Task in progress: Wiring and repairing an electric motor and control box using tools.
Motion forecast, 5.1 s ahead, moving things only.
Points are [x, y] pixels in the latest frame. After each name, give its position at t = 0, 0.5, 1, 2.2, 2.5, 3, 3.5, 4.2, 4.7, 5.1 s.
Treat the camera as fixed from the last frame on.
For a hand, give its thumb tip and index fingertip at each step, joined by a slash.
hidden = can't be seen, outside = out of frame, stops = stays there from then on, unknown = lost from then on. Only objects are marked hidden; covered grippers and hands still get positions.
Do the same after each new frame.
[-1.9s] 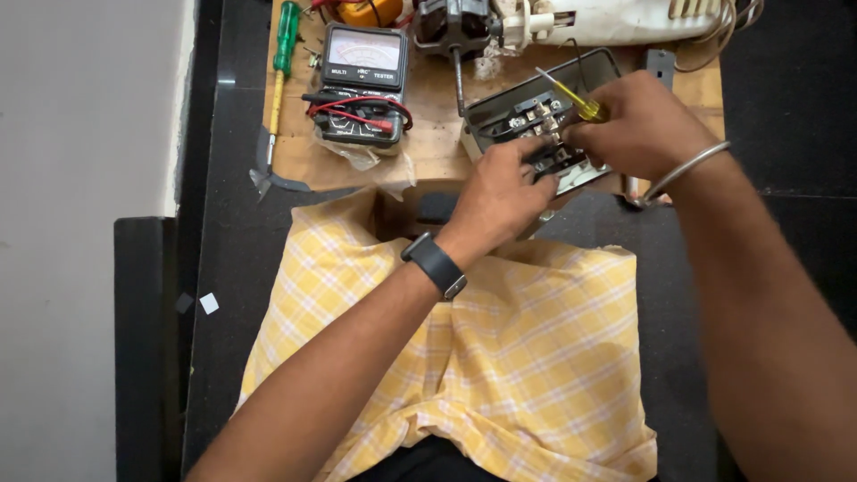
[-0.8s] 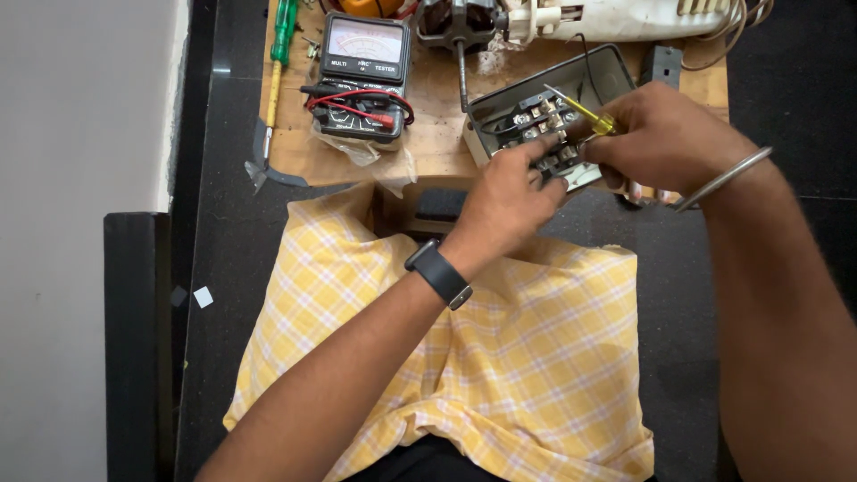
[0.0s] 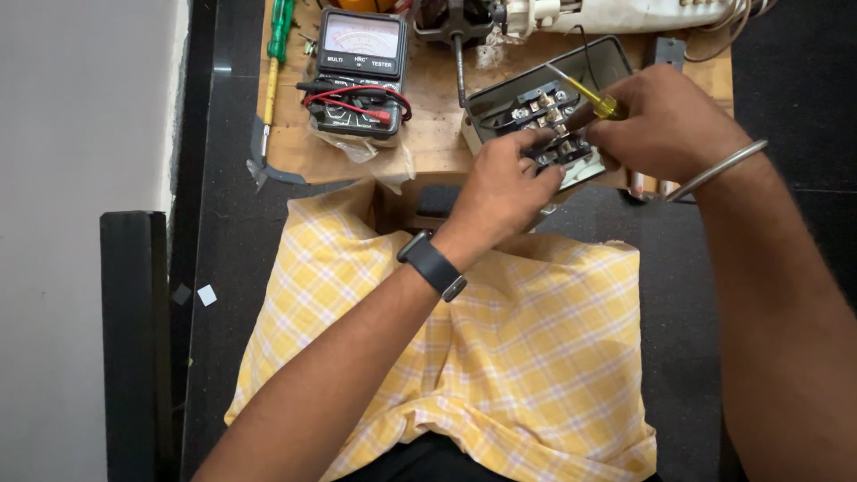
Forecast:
small yellow tester screwdriver: [589, 94] [592, 90] [631, 41] [616, 47] [621, 52] [596, 70] [600, 64] [600, 62] [639, 35] [657, 12]
left hand: [559, 170]/[552, 136] [560, 169]/[554, 134] [544, 120]/[548, 124] [460, 46]/[536, 65] [541, 90]/[544, 97] [553, 138]/[549, 119] [560, 144]/[560, 123] [560, 147]/[559, 126] [561, 131]/[555, 118] [586, 97]/[582, 94]
right hand: [592, 131]/[591, 127] [590, 129]/[585, 122] [614, 86]/[600, 81] [588, 85]/[593, 80] [595, 100]/[585, 84] [588, 116]/[584, 101] [589, 118]/[582, 109] [584, 125]/[582, 108] [598, 103]/[592, 87] [596, 87]/[584, 76]

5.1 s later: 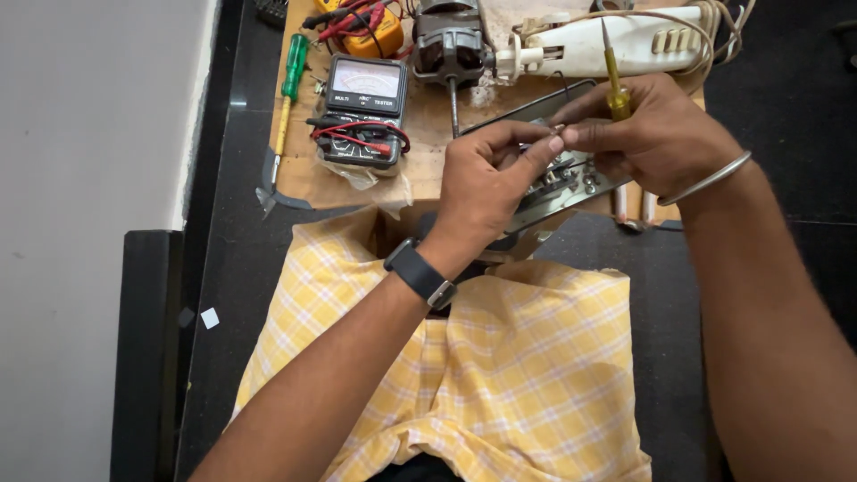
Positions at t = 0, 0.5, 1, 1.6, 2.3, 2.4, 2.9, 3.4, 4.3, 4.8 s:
small yellow tester screwdriver: [613, 75] [625, 68] [614, 69] [583, 114] [568, 120] [567, 123] [557, 128] [558, 133] [572, 110] [573, 105]
left hand: [555, 145]/[554, 142] [522, 120]/[532, 117] [518, 124]/[530, 123] [529, 189]/[530, 176] [527, 199]/[530, 179] [525, 199]/[529, 180] [523, 200]/[530, 179] [521, 199]/[527, 178] [518, 209]/[538, 175] [512, 210]/[536, 165]
right hand: [566, 136]/[556, 126] [566, 122]/[559, 117] [548, 132]/[545, 110] [567, 163]/[563, 153] [557, 169]/[555, 157] [555, 169]/[556, 159] [552, 174]/[554, 159] [555, 169]/[550, 161] [549, 171]/[580, 152] [551, 161]/[569, 156]

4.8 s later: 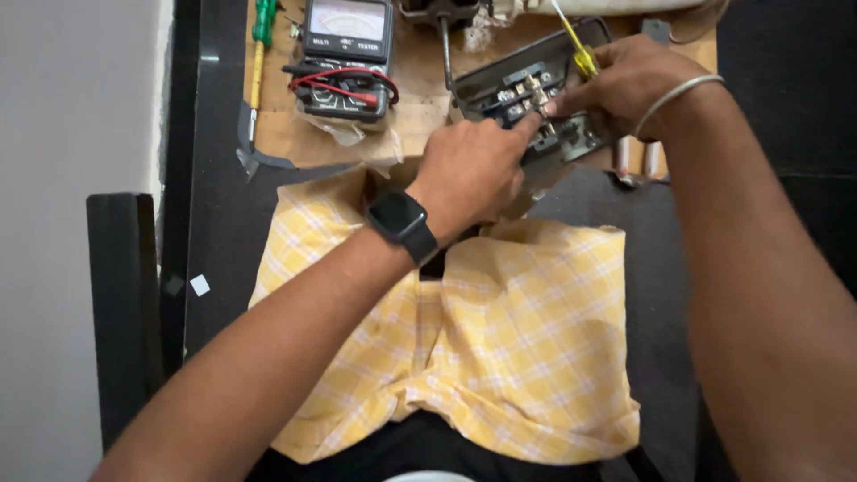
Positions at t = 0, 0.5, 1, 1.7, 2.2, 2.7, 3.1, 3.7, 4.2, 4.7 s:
small yellow tester screwdriver: [577, 44] [593, 43] [590, 52] [594, 50] [627, 30] [716, 48] [604, 134] [575, 134] [589, 107] [545, 143]
tiny metal contact piece: hidden hidden hidden hidden hidden [499, 160] [523, 153] [515, 162] [512, 177] hidden
left hand: [509, 161]/[535, 112] [516, 166]/[537, 113] [522, 167]/[545, 118] [524, 160]/[548, 114] [538, 142]/[529, 117] [467, 78]/[548, 70] [438, 56]/[562, 38] [447, 72]/[553, 60] [523, 109]/[549, 98] [517, 80]/[548, 55]
right hand: [551, 109]/[570, 102] [559, 107]/[572, 94] [566, 104]/[573, 106] [559, 111]/[575, 107] [610, 48]/[609, 78] [663, 69]/[665, 82] [568, 157]/[569, 121] [550, 157]/[559, 130] [557, 130]/[566, 104] [530, 162]/[545, 137]

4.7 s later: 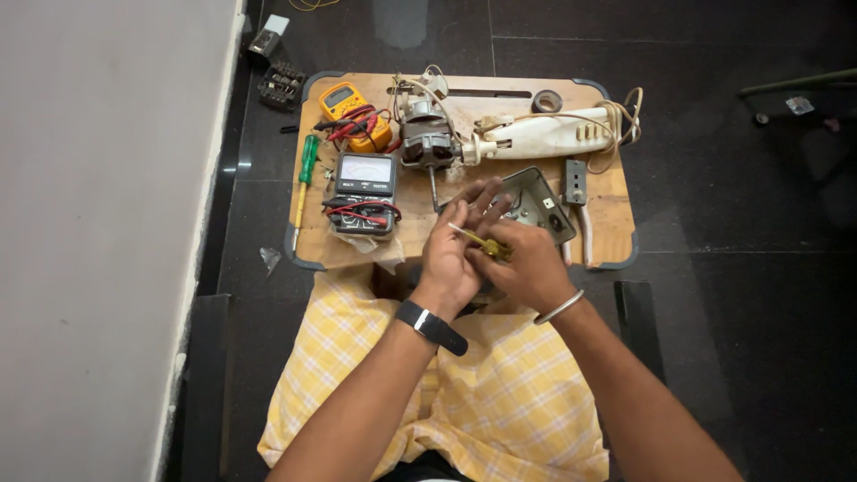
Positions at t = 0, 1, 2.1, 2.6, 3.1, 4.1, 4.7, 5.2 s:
small yellow tester screwdriver: [482, 242] [537, 206] [559, 203] [546, 207] [539, 207] [523, 216] [530, 212] [521, 220]
left hand: [460, 202]/[479, 185] [502, 256]/[503, 237] [519, 246]/[519, 228] [512, 220]/[504, 222] [508, 224]/[505, 218] [510, 258]/[509, 233] [519, 259]/[516, 230] [515, 256]/[505, 231]
right hand: [472, 255]/[482, 238] [521, 227]/[526, 239] [536, 220]/[542, 227] [521, 225]/[522, 223] stops

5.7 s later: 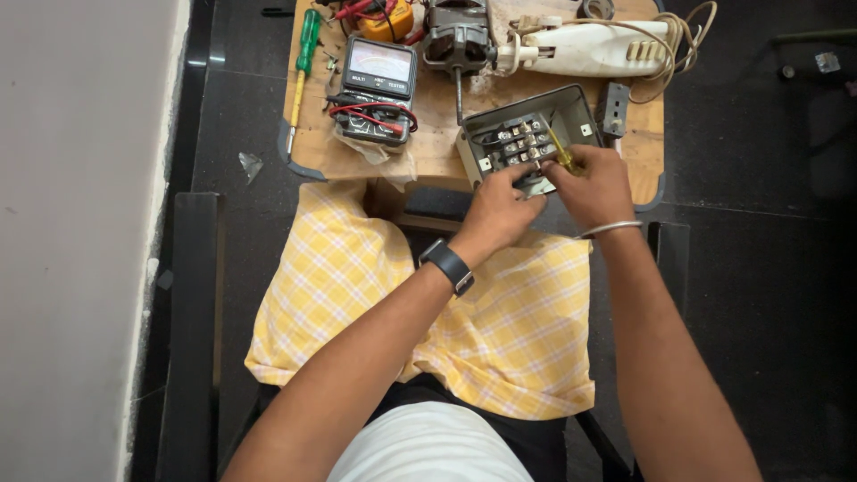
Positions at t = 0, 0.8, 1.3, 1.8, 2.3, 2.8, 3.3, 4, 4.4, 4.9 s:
small yellow tester screwdriver: [560, 147] [565, 146] [558, 159] [549, 169] [551, 167] [556, 166] [579, 168] [587, 168] [599, 160] [594, 155]
left hand: [542, 197]/[537, 165] [541, 200]/[534, 164] [540, 201]/[537, 164] [535, 201]/[529, 153] [528, 193]/[523, 158] [525, 194]/[524, 159] [526, 193]/[520, 157] [522, 190]/[519, 164] [522, 192]/[519, 167] [521, 195]/[522, 171]
right hand: [546, 165]/[552, 163] [546, 161]/[550, 159] [547, 174]/[554, 162] [536, 174]/[546, 155] [539, 171]/[547, 155] [546, 174]/[548, 151] [585, 178]/[589, 159] [586, 178]/[590, 160] [602, 171]/[598, 152] [587, 166]/[589, 146]

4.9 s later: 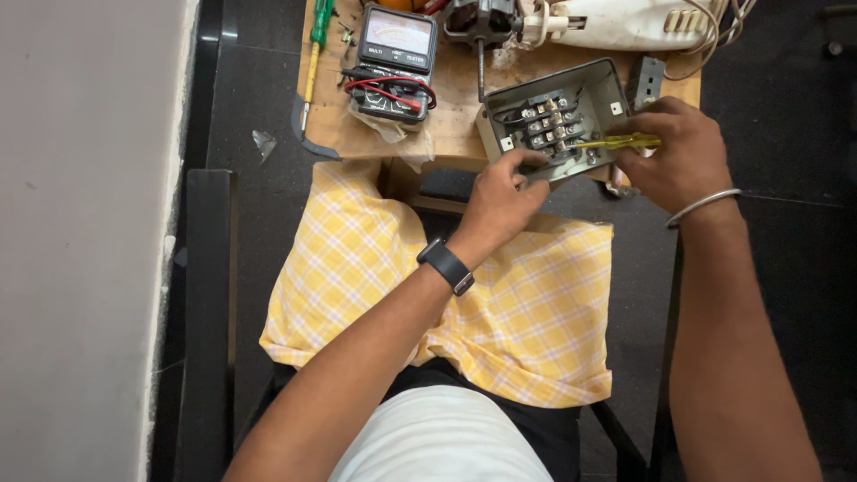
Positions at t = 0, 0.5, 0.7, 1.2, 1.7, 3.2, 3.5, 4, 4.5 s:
small yellow tester screwdriver: [620, 142] [621, 140] [623, 138] [618, 144] [621, 142] [627, 137] [646, 139] [621, 126] [596, 117]
left hand: [542, 183]/[543, 159] [539, 176]/[545, 160] [530, 174]/[549, 163] [542, 189]/[555, 152] [539, 185]/[551, 150] [502, 78]/[545, 80] [566, 119]/[577, 138] [568, 127]/[565, 133] [548, 164]/[543, 144]
right hand: [612, 153]/[615, 132] [616, 153]/[617, 135] [622, 152]/[618, 135] [617, 152]/[615, 134] [618, 156]/[618, 140] [564, 146]/[594, 106] [582, 138]/[623, 101] [582, 139]/[584, 135] [574, 141]/[582, 136]

